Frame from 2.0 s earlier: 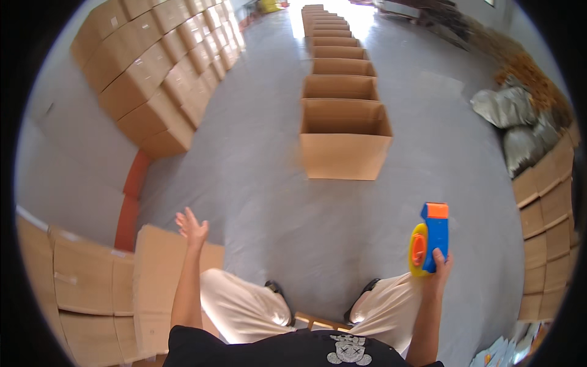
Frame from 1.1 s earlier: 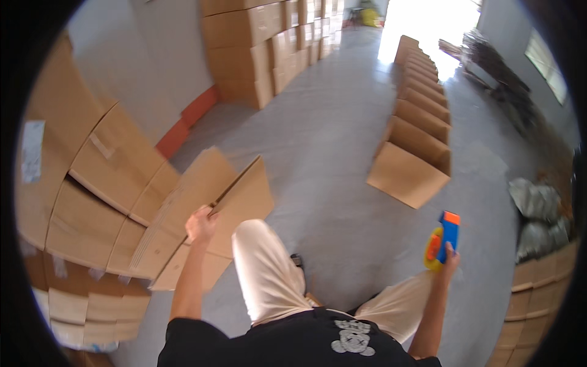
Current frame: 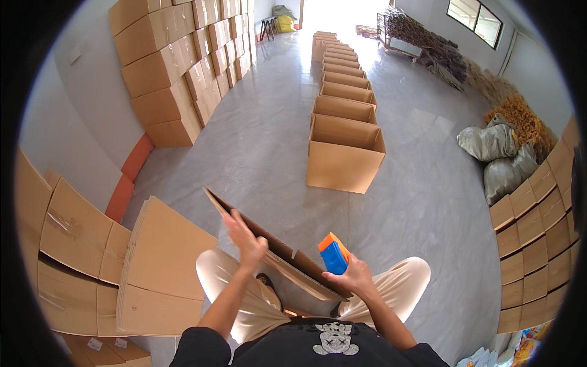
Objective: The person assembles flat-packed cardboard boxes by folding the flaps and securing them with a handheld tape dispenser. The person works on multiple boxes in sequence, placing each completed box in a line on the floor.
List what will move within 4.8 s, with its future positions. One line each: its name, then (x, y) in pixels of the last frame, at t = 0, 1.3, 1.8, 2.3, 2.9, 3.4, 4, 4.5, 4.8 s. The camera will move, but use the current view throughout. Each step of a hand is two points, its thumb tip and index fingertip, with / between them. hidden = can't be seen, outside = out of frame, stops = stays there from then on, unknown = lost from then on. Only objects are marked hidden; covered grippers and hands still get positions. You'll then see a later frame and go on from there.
blue and orange tape dispenser: (334, 255) (321, 248) (346, 182) (328, 241) (309, 238) (319, 251) (330, 267) (331, 267) (345, 278)
brown cardboard box: (278, 252) (301, 232) (299, 232) (297, 245) (316, 272) (315, 266) stops
left hand: (255, 237)/(232, 214) (269, 245)/(266, 215) (270, 249)/(272, 227) (262, 214)/(258, 207) (290, 231)/(293, 222) (296, 226)/(299, 234) (274, 215)/(273, 218) (284, 231)/(286, 236) (289, 227)/(288, 235)
right hand: (324, 275)/(344, 259) (329, 261)/(333, 254) (351, 190)/(349, 187) (332, 243)/(332, 243) (317, 242)/(317, 241) (329, 257)/(327, 254) (337, 273)/(337, 274) (338, 273)/(338, 273) (355, 287)/(354, 284)

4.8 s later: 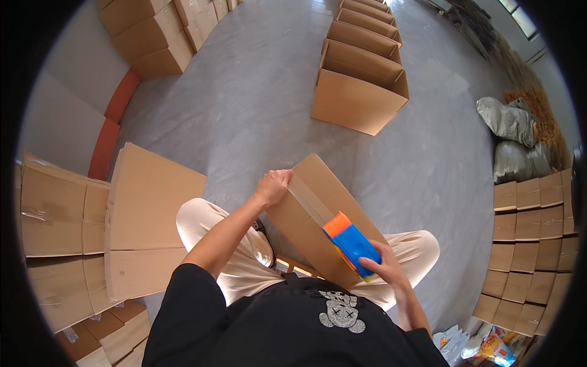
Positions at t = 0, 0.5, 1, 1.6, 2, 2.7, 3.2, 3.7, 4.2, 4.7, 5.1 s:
blue and orange tape dispenser: (351, 245) (369, 265) (340, 226) (308, 232) (350, 212) (340, 193) (332, 222) (369, 203) (339, 222) (320, 233) (339, 223)
brown cardboard box: (316, 218) (320, 212) (279, 166) (275, 163) (287, 181) (242, 91) stops
brown cardboard box: (150, 220) (150, 220) (150, 220) (150, 220) (150, 220) (150, 220) (152, 217) (178, 192) (282, 202) (281, 198) (282, 202)
left hand: (290, 171)/(288, 178) (285, 163)/(282, 157) (272, 150)/(263, 128) (270, 154)/(241, 118) (258, 152)/(234, 139) (161, 186)/(130, 178) (135, 225)/(119, 220) (157, 188)/(158, 177) (287, 192)/(296, 185) (249, 131)/(238, 127) (241, 145)/(230, 126)
right hand: (362, 260)/(360, 251) (376, 273)/(373, 268) (348, 240)/(351, 237) (297, 221)/(310, 226) (354, 200)/(346, 205) (336, 193)/(338, 194) (330, 221)/(329, 222) (382, 208)/(374, 204) (333, 242)/(351, 226) (312, 260)/(334, 236) (334, 243)/(351, 234)

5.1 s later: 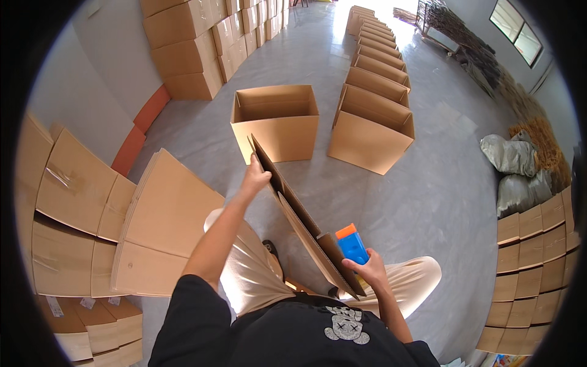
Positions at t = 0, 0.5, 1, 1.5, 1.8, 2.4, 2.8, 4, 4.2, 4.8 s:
blue and orange tape dispenser: (352, 246) (411, 268) (336, 239) (364, 213) (351, 224) (307, 208) (318, 217) (332, 239) (333, 243) (334, 256)
brown cardboard box: (303, 223) (314, 226) (311, 229) (313, 233) (311, 233) (316, 240) (313, 235) (317, 234) (318, 233) (298, 204)
left hand: (271, 170)/(263, 152) (268, 185)/(286, 163) (271, 247)/(286, 213) (309, 217)/(293, 179) (295, 193)/(293, 183) (293, 196)/(298, 181) (292, 185)/(292, 187) (290, 191)/(293, 197) (294, 189)/(290, 201) (294, 186)/(285, 164)
right hand: (347, 262)/(361, 257) (409, 289)/(418, 270) (333, 254)/(341, 248) (379, 212)/(372, 211) (354, 232)/(354, 230) (317, 211)/(317, 211) (327, 224)/(325, 221) (339, 249)/(338, 249) (342, 257)/(343, 255) (339, 268)/(342, 263)

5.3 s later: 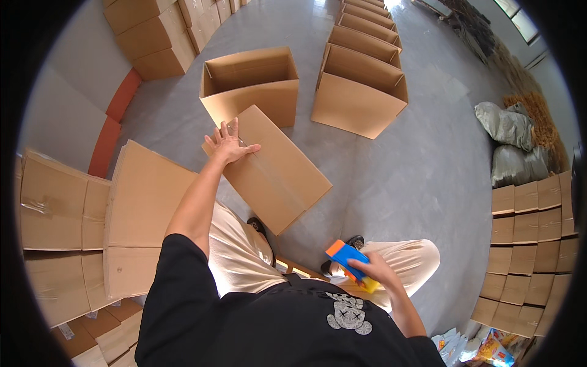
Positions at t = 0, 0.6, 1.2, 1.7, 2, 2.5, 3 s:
blue and orange tape dispenser: (350, 262) (330, 237) (358, 154) (412, 198) (424, 200) (422, 199) (418, 196)
brown cardboard box: (250, 86) (250, 86) (250, 86) (250, 86) (250, 86) (258, 51) (268, 30)
brown cardboard box: (268, 171) (274, 181) (248, 95) (251, 129) (250, 125) (240, 108) (258, 77)
left hand: (260, 152)/(233, 121) (262, 161)/(235, 130) (197, 182)/(168, 181) (252, 131)/(230, 159) (247, 127)/(250, 135) (229, 116)/(229, 119) (234, 118)/(214, 107)
right hand: (347, 260)/(351, 264) (330, 224)/(325, 233) (353, 166)/(355, 163) (415, 205)/(412, 198) (438, 208)/(429, 203) (434, 208)/(427, 204) (431, 203)/(424, 199)

